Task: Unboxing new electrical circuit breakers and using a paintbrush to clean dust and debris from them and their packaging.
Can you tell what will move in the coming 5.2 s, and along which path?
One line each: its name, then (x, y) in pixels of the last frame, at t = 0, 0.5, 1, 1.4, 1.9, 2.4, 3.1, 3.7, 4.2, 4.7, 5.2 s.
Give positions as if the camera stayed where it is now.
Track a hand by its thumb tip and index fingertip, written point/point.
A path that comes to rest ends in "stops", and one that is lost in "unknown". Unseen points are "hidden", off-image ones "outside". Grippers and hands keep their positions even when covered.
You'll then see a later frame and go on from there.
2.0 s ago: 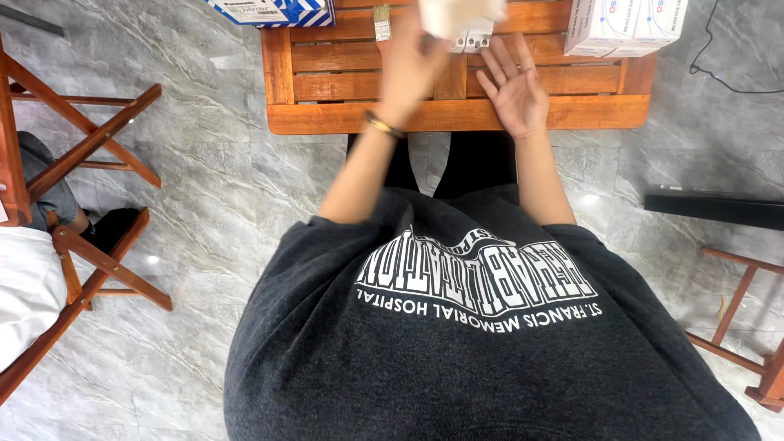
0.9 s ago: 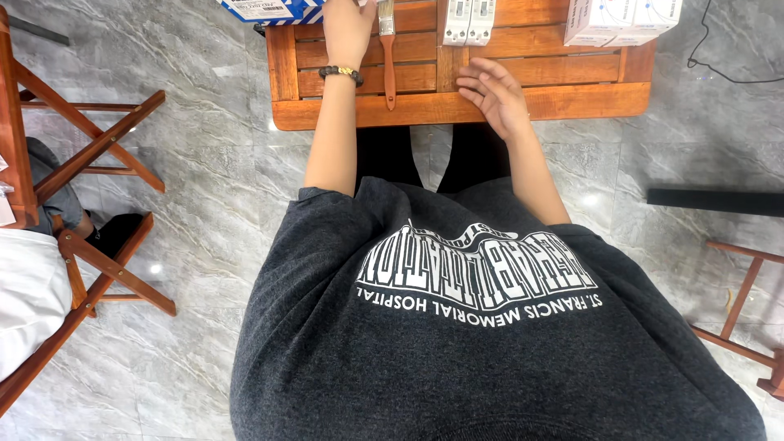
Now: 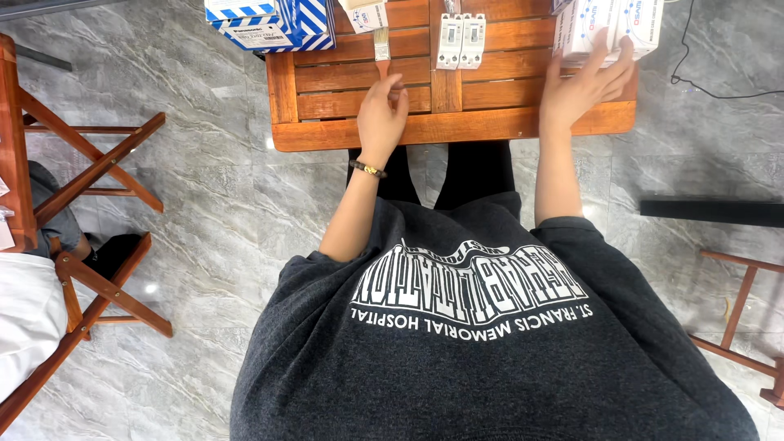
small white cardboard box: (590, 27) (573, 43) (488, 77) (482, 82) (474, 93) (469, 96) (466, 90) (469, 83) (475, 77) (475, 81) (468, 95)
left hand: (403, 91)/(402, 77) (438, 101)/(443, 90) (483, 92)/(477, 60) (486, 110)/(471, 59) (465, 102)/(467, 69) (448, 92)/(457, 62) (443, 75)/(460, 51) (471, 114)/(473, 87) (459, 114)/(468, 103) (452, 97)/(465, 91) (466, 94)/(472, 61)
right hand: (565, 51)/(602, 30) (555, 77)/(599, 53) (482, 110)/(531, 67) (466, 102)/(496, 57) (460, 107)/(479, 70) (460, 113)/(480, 71) (450, 122)/(481, 66) (455, 109)/(488, 65) (461, 100)/(492, 64) (459, 101)/(490, 60) (456, 108)/(472, 72)

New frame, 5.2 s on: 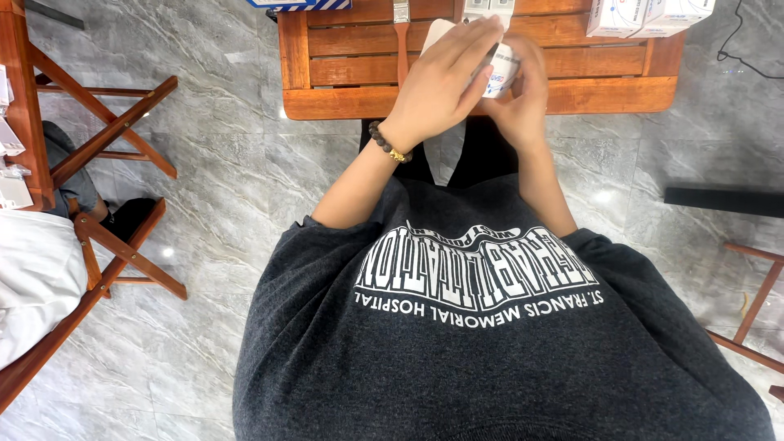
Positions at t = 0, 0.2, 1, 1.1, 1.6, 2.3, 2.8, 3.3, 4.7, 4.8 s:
small white cardboard box: (494, 67) (487, 70) (485, 60) (486, 57) (574, 24) (590, 27) (448, 15) outside stops
white circuit breaker: hidden hidden hidden hidden (461, 63) (485, 68) stops
orange-handled paintbrush: (402, 43) (402, 43) (402, 43) (402, 43) (402, 43) (401, 32) (391, 61) (330, 78) (376, 76) (388, 74)
small clear plastic bag of screws: hidden hidden hidden hidden (457, 48) (487, 47) stops
left hand: (491, 67)/(501, 29) (486, 61)/(492, 30) (459, 55)/(482, 52) (458, 56)/(478, 51) (461, 59)/(455, 36) (453, 59)/(451, 42) (375, 94)/(382, 66) (325, 113)/(326, 91) (363, 109)/(362, 90) (372, 104)/(376, 86)
right hand: (479, 81)/(499, 41) (477, 85)/(490, 43) (464, 84)/(499, 21) (467, 81)/(504, 14) (561, 59)/(613, 21) (569, 62)/(603, 49) (444, 55)/(469, 21) (386, 32)/(416, 12) (413, 57)/(438, 14) (441, 50)/(460, 18)

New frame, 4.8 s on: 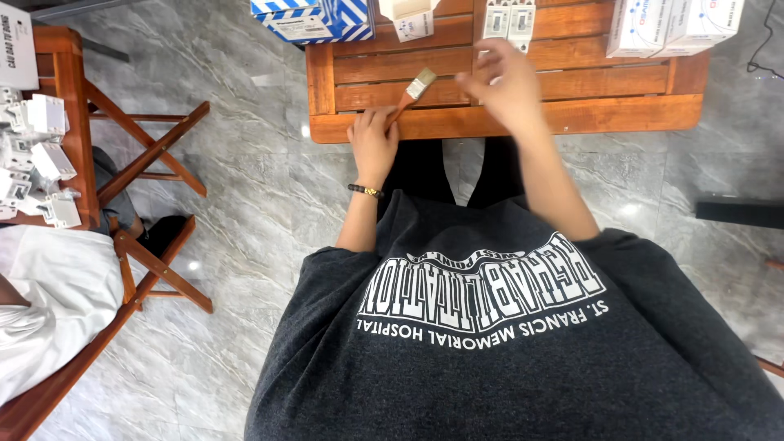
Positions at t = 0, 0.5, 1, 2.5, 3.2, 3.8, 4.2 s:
small white cardboard box: (710, 18) (718, 17) (698, 29) (531, 78) (532, 82) (527, 90) (523, 93)
orange-handled paintbrush: (407, 99) (417, 98) (414, 100) (419, 116) stops
left hand: (391, 125)/(395, 109) (394, 116)/(401, 103) (393, 114)/(399, 101) (492, 94)/(521, 38) (448, 68)/(479, 41) (501, 91)/(514, 53) (499, 96)/(512, 58)
right hand: (458, 75)/(476, 44) (683, 0)/outside (660, 19)/outside (532, 93)/(537, 53) (530, 96)/(549, 52) (517, 96)/(533, 55) (490, 104)/(519, 63)

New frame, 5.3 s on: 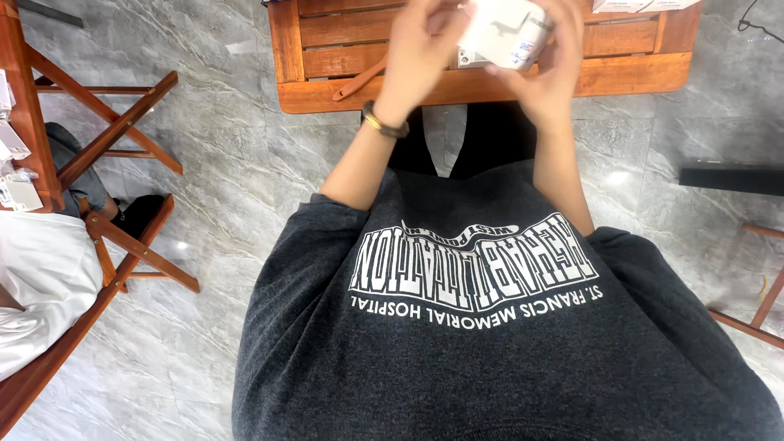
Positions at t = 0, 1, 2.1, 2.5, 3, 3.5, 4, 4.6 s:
small white cardboard box: (506, 32) (506, 35) (506, 28) (501, 36) (497, 55) (496, 47) (514, 2) outside
left hand: (474, 12)/outside (493, 56)/(494, 34) (487, 57)/(494, 28) (503, 65)/(502, 14) (492, 35)/(472, 32) (466, 23)/(482, 33) outside outside
right hand: (485, 59)/(529, 2) (483, 56)/(530, 5) (483, 47)/outside (485, 48)/(509, 3) (501, 67)/(487, 29) (488, 53)/outside outside outside

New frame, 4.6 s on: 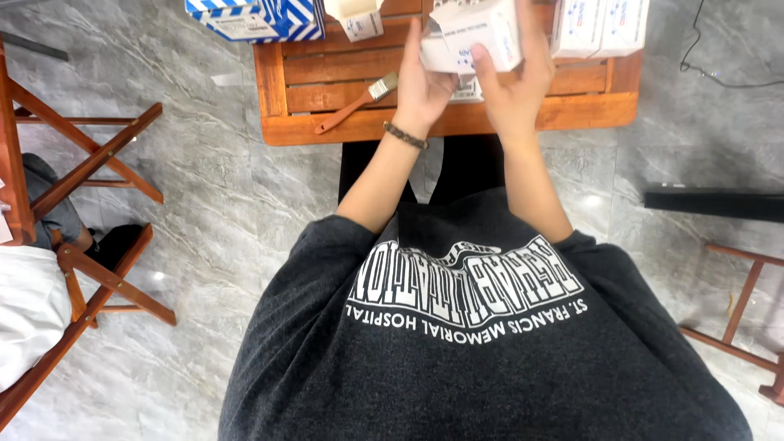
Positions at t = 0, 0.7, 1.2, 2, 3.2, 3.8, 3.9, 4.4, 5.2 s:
small white cardboard box: (478, 37) (539, 70) (560, 86) (559, 59) hidden hidden hidden hidden hidden
white circuit breaker: (437, 54) (453, 30) (477, 35) (515, 43) stops
left hand: (418, 18)/(448, 10) (447, 20)/outside unknown
right hand: (478, 40)/outside (587, 62)/(566, 38) (594, 70)/(576, 43) (591, 69)/(579, 39) (559, 69)/(553, 39) (552, 64)/(551, 40) (540, 67)/(544, 46) stops

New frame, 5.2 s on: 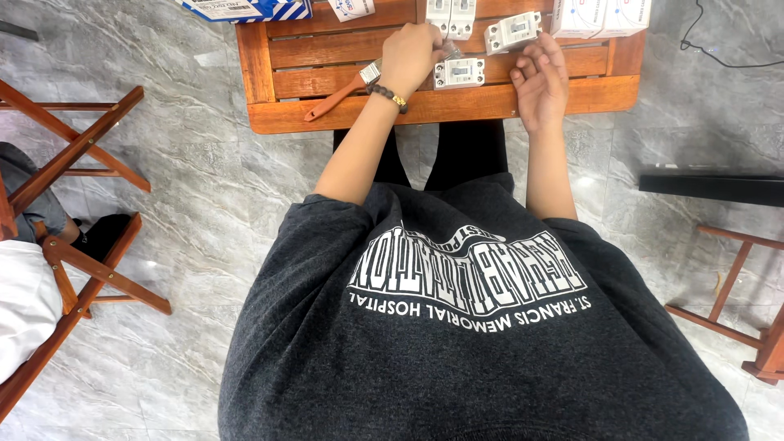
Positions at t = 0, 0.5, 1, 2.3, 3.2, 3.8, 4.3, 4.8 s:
small white cardboard box: (578, 17) (578, 17) (578, 17) (578, 17) (578, 17) (585, 20) (560, 33) (536, 37)
white circuit breaker: (459, 72) (459, 72) (463, 76) (416, 18) stops
white circuit breaker: (513, 32) (513, 32) (513, 32) (488, 15) stops
left hand: (447, 50)/(430, 63) (459, 6)/(440, 17) (454, 93)/(460, 60) (417, 41)/(412, 16) (418, 34)/(408, 3) (425, 47)/(417, 18) (423, 60)/(423, 35) (427, 67)/(433, 48)
right hand: (540, 55)/(542, 35) (533, 57)/(538, 36) (506, 59)/(529, 42) (459, 44)/outside (463, 27)/outside (538, 29)/outside (528, 43)/(558, 39) (512, 48)/(559, 15)

